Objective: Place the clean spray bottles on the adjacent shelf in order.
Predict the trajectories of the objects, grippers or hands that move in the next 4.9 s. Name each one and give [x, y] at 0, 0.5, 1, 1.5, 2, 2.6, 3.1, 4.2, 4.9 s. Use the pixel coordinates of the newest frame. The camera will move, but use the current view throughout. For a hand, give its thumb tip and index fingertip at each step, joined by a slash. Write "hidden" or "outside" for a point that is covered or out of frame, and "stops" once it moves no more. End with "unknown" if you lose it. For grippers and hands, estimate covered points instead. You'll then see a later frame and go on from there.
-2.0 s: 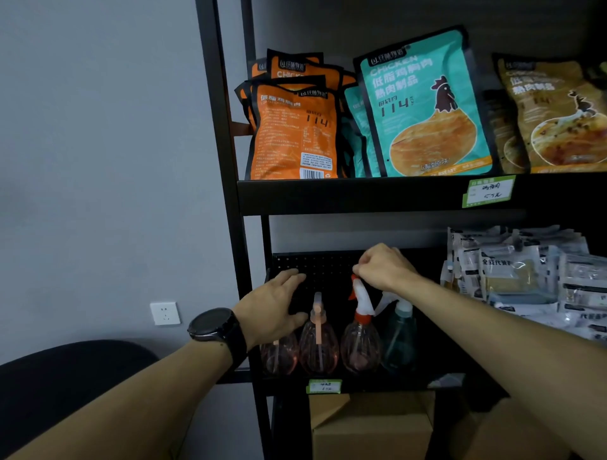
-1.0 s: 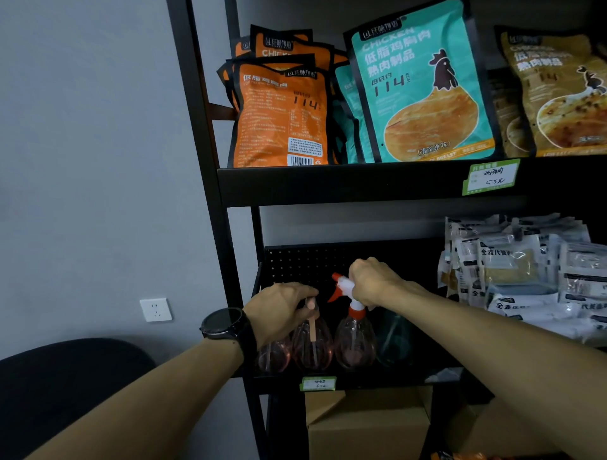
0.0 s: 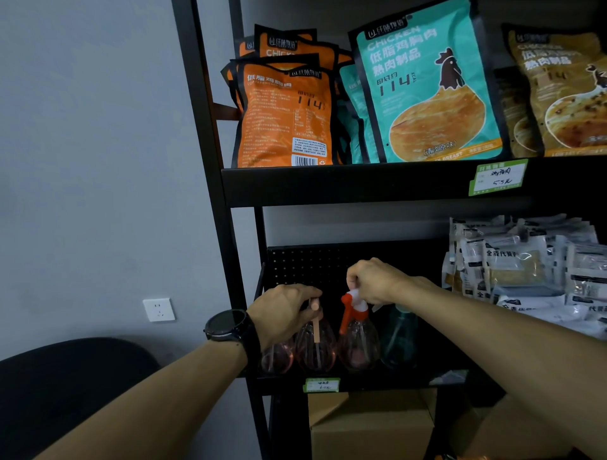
green spray bottle with white trigger: [399, 335] [399, 335] [399, 335] [399, 335] [399, 335] [399, 335] [399, 335] [399, 335] [418, 328]
pink spray bottle with peach trigger: [317, 341] [317, 341] [317, 341] [317, 341] [316, 341] [315, 343] [315, 341] [328, 348] [328, 348]
left hand: [318, 300]/[321, 284] [317, 300]/[320, 286] [322, 305]/[322, 283] [320, 305]/[322, 284] [271, 308]/[273, 305] [270, 300]/[271, 310] [275, 307]/[278, 303] [336, 301]/[337, 284] [371, 304]/[368, 283]
right hand: [363, 297]/[356, 294] [365, 291]/[355, 295] [352, 291]/[360, 298] [362, 299]/[361, 295] [311, 289]/[315, 303] [315, 300]/[312, 302] [310, 286]/[314, 301] [373, 273]/[373, 284] [403, 285]/[395, 286]

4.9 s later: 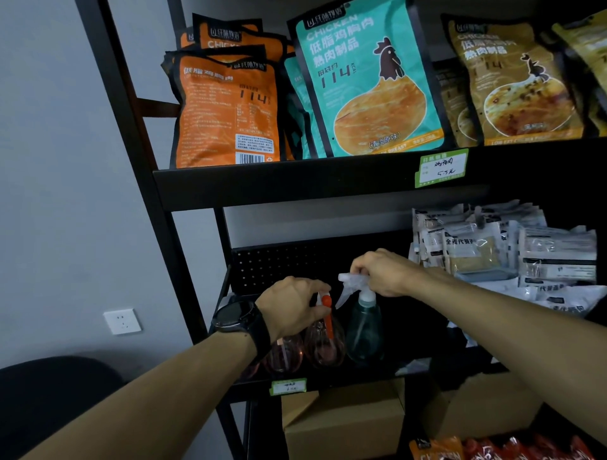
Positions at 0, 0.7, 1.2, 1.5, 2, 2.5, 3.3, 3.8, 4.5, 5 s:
green spray bottle with white trigger: [364, 326] [362, 327] [363, 329] [363, 330] [363, 331] [364, 328] [349, 373] stops
left hand: [330, 301]/[329, 280] [330, 300]/[329, 281] [330, 299]/[328, 283] [330, 299]/[328, 286] [329, 299]/[328, 287] [328, 301]/[329, 281] [246, 285]/[239, 249] [29, 367]/[38, 319] outside outside
right hand: [362, 280]/[355, 281] [366, 258]/[367, 259] [362, 284]/[361, 281] [365, 285]/[363, 287] [367, 289]/[363, 288] [367, 286]/[364, 287] [260, 278]/[287, 238] [8, 395]/[79, 315] outside outside

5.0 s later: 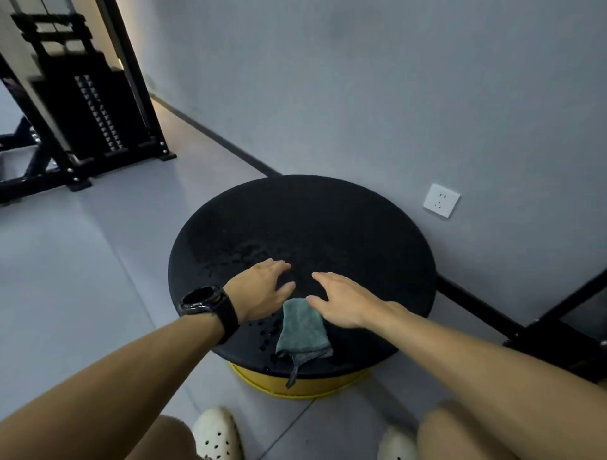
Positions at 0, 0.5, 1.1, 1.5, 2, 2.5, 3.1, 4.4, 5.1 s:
small gray-green cloth: [303, 331] [304, 330] [304, 329] [318, 295] [422, 247] outside outside outside outside
left hand: [293, 281]/[289, 261] [295, 305]/[291, 290] [297, 306]/[295, 302] [310, 279]/[316, 277] [386, 209]/[394, 207] [590, 173]/[582, 170] outside outside outside
right hand: [306, 294]/[313, 268] [307, 300]/[309, 281] [314, 300]/[312, 298] [333, 275]/[325, 277] [434, 209]/[427, 211] outside outside outside outside

